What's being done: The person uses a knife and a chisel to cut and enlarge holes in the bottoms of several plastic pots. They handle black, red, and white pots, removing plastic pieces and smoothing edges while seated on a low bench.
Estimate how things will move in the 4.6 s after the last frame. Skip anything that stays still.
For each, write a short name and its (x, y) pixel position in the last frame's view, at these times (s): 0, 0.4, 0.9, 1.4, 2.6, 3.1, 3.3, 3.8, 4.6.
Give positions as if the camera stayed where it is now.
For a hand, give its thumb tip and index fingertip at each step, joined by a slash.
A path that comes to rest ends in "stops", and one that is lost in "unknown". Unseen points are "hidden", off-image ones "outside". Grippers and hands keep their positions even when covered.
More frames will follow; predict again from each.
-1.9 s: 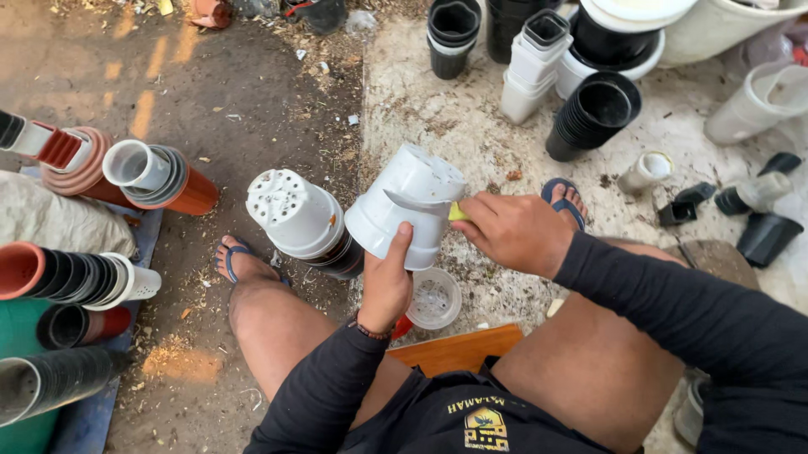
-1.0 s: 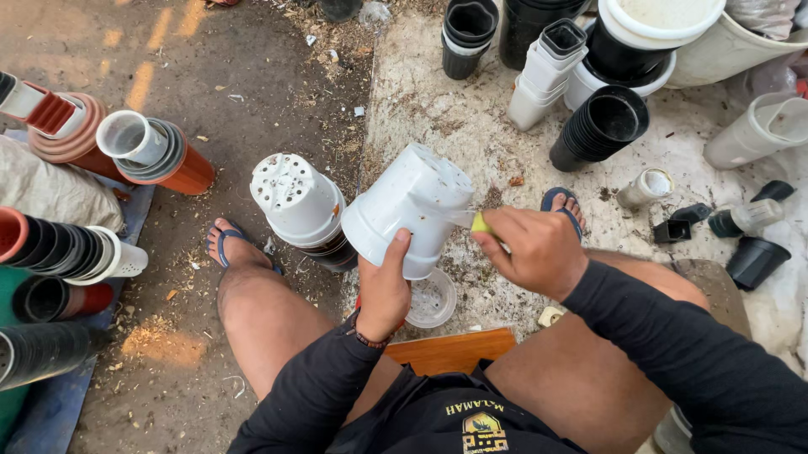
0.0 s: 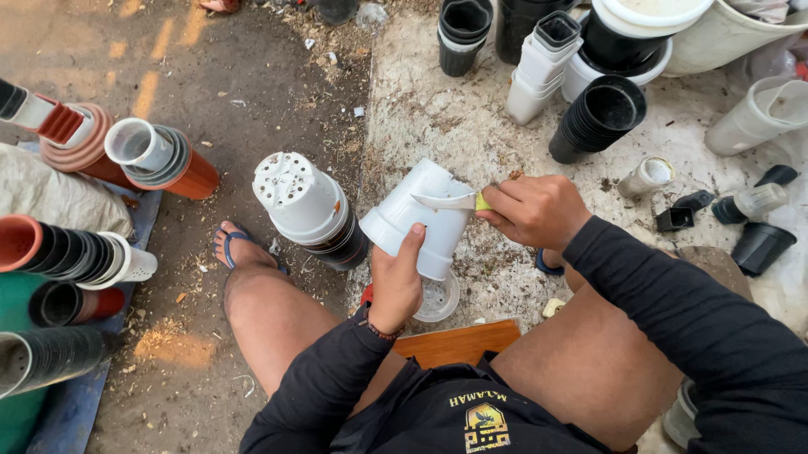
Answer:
knife with yellow-green handle: (472, 202) (523, 145) (480, 219) (507, 181) (468, 228) (531, 175) (490, 230) (469, 239) (489, 225)
left hand: (417, 228)/(418, 209) (402, 237)/(401, 212) (422, 238)/(418, 219) (430, 244)/(424, 221) (428, 242)/(431, 226) (405, 251)/(400, 229) (412, 253)/(412, 231) (434, 249)/(431, 232) (378, 249)/(394, 229)
right hand: (484, 209)/(496, 200) (534, 163)/(539, 158) (480, 235)/(497, 221) (515, 187)/(526, 184) (473, 243)/(495, 232) (536, 187)/(548, 188) (493, 240)/(507, 234) (471, 247)/(496, 244) (495, 237)/(505, 235)

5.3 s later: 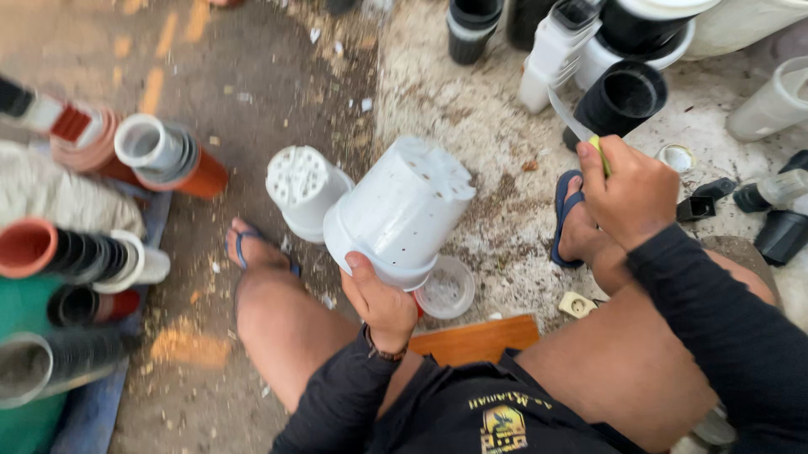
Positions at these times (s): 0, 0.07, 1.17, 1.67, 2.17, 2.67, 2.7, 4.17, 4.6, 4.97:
white plastic pot: (399, 211) (396, 204) (467, 244) (445, 210) (458, 241) (461, 243) (462, 243) (452, 249) (449, 238) (453, 245)
knife with yellow-green handle: (588, 137) (592, 129) (509, 202) (506, 209) (500, 234) (504, 235) (505, 236) (521, 248) (513, 238) (506, 244)
left hand: (364, 246)/(377, 221) (356, 248)/(366, 222) (425, 218)/(439, 238) (454, 239)/(433, 199) (460, 256)/(442, 209) (459, 259)/(445, 217) (459, 258)/(445, 217) (446, 266)/(430, 214) (445, 258)/(427, 216) (451, 269)/(431, 219)
right hand: (572, 142)/(573, 155) (580, 138)/(584, 149) (492, 249)/(498, 194) (486, 233)/(497, 195) (503, 250)/(516, 235) (509, 248)/(525, 241) (509, 248)/(525, 241) (522, 259)/(534, 250) (513, 250)/(528, 244) (507, 256)/(516, 249)

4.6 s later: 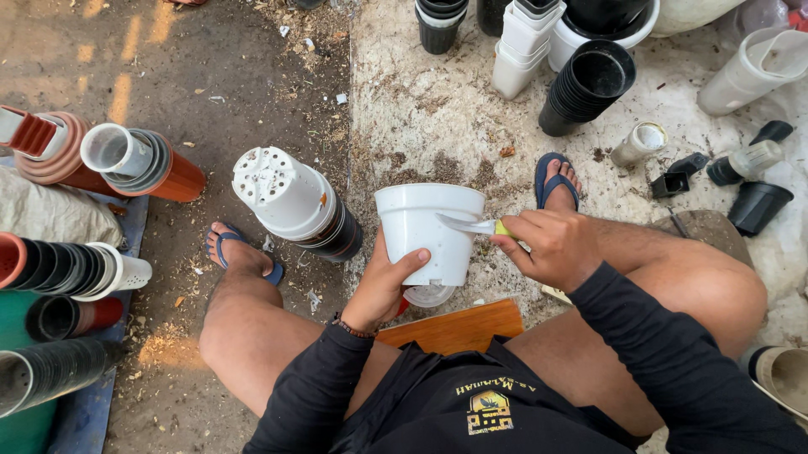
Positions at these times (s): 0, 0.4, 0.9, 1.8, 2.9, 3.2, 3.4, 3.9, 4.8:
white plastic pot: (429, 232) (435, 238) (443, 243) (447, 253) (422, 243) (450, 255) (455, 257) (458, 238) (470, 223)
knife with yellow-green handle: (492, 227) (486, 233) (483, 234) (495, 247) (566, 209) (520, 222) (528, 221) (525, 225) (563, 182)
left hand: (426, 252)/(408, 211) (433, 262)/(412, 213) (434, 267)/(422, 224) (432, 271)/(424, 230) (407, 276)/(388, 219) (433, 284)/(413, 221) (442, 286)/(419, 218) (482, 292)/(415, 204) (442, 278)/(409, 197)
right hand: (493, 238)/(508, 232) (487, 246)/(497, 237) (483, 246)/(502, 243) (496, 258)/(515, 254) (550, 227)/(556, 216) (491, 243)/(496, 207) (493, 244)/(506, 224) (487, 241)/(509, 234) (540, 218)/(537, 209)

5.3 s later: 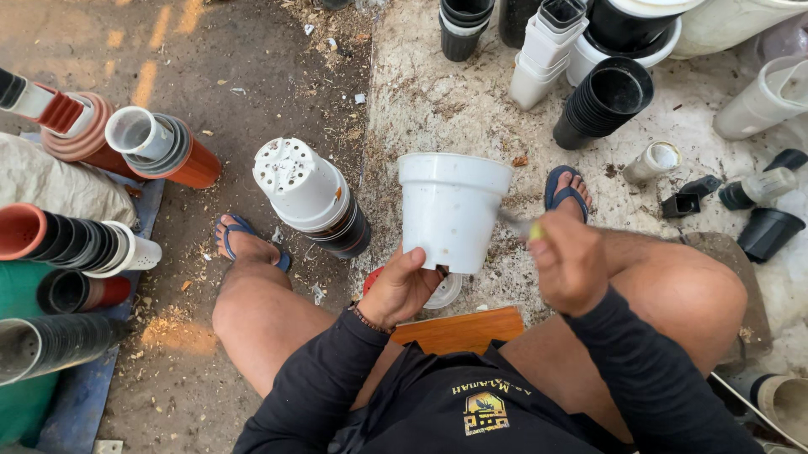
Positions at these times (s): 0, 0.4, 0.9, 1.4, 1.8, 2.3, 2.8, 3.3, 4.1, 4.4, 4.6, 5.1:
white plastic pot: (451, 211) (443, 209) (437, 211) (453, 226) (455, 230) (461, 244) (457, 245) (448, 245) (440, 244) (440, 251) (439, 252) (456, 241)
knife with yellow-green handle: (528, 230) (473, 259) (474, 256) (521, 221) (488, 248) (503, 233) (498, 232) (546, 220) (508, 244) (553, 230) (546, 221) (536, 231)
left hand: (420, 248)/(443, 215) (423, 251)/(425, 206) (428, 253)/(410, 207) (423, 254)/(432, 223) (427, 261)/(437, 226) (435, 263)/(441, 240) (432, 261)/(443, 242) (420, 273)/(431, 243) (420, 284)/(415, 240) (417, 285)/(422, 243) (410, 290)/(427, 250) (466, 296)/(414, 215)
right hand: (533, 235)/(526, 240) (473, 271)/(490, 263) (470, 267)/(499, 265) (519, 227)/(543, 232) (487, 263)/(509, 260) (503, 244)/(524, 245) (500, 242)/(523, 243) (548, 225)/(540, 231) (507, 247)/(525, 249) (549, 234)/(554, 239) (538, 234)/(533, 226) (503, 241)/(513, 209)

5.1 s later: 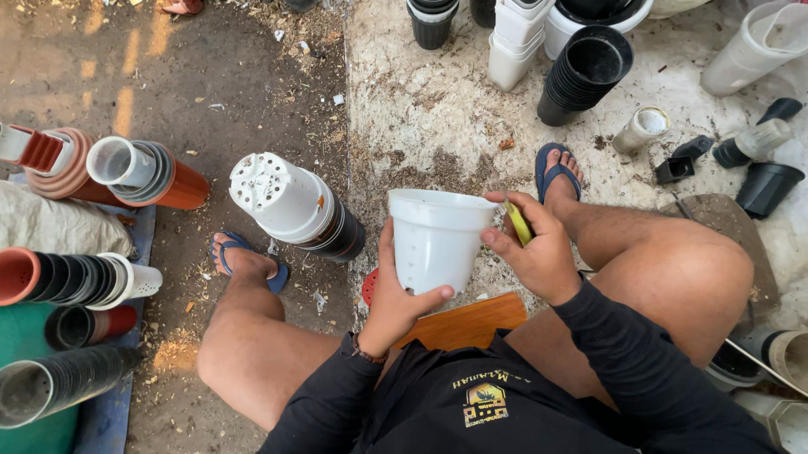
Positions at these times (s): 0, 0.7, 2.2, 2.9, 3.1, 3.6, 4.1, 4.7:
white plastic pot: (437, 240) (403, 217) (414, 220) (401, 230) (405, 226) (399, 236) (388, 225) (392, 221)
knife with yellow-green handle: (515, 219) (469, 256) (443, 246) (495, 196) (432, 245) (529, 152) (438, 222) (427, 227)
left hand: (453, 293)/(394, 217) (420, 261)/(418, 224) (430, 257)/(435, 252) (403, 252)/(410, 246) (415, 257)/(419, 254) (404, 258)/(402, 245) (397, 251)/(397, 240) (400, 246)/(404, 242)
right hand: (483, 234)/(490, 200) (454, 256)/(443, 254) (445, 256)/(463, 250) (501, 206)/(505, 212) (436, 257)/(460, 253) (520, 149)/(528, 163) (443, 222)/(457, 223) (426, 238)/(451, 236)

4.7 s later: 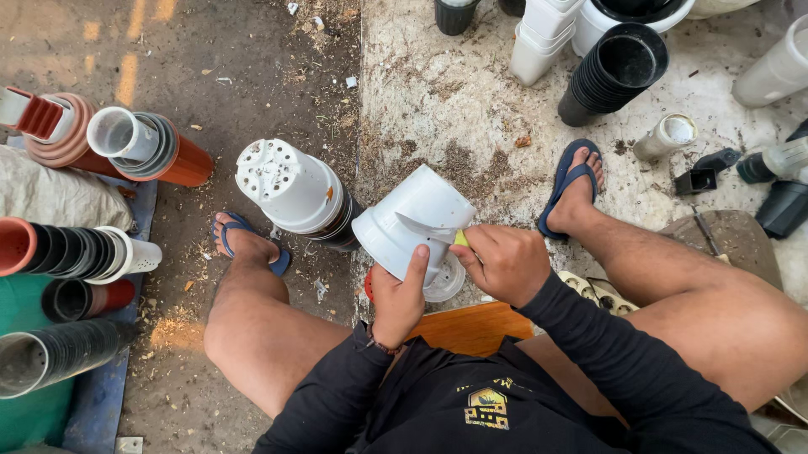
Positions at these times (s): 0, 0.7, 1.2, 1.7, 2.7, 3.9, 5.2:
white plastic pot: (414, 224) (423, 235) (432, 237) (419, 233) (412, 232) (420, 251) (405, 238)
knife with yellow-green handle: (452, 236) (494, 216) (489, 205) (448, 255) (457, 242) (514, 180) (465, 234)
left hand: (421, 253)/(425, 247) (389, 237)/(397, 217) (437, 259)/(436, 238) (432, 261)/(432, 252) (411, 258)/(411, 243) (413, 275)/(417, 257) (407, 269)/(415, 252)
right hand: (451, 248)/(476, 247) (478, 226)/(481, 199) (471, 212)/(477, 198) (450, 265)/(470, 262) (457, 251)/(475, 247) (516, 188)/(523, 192) (463, 247)/(487, 241)

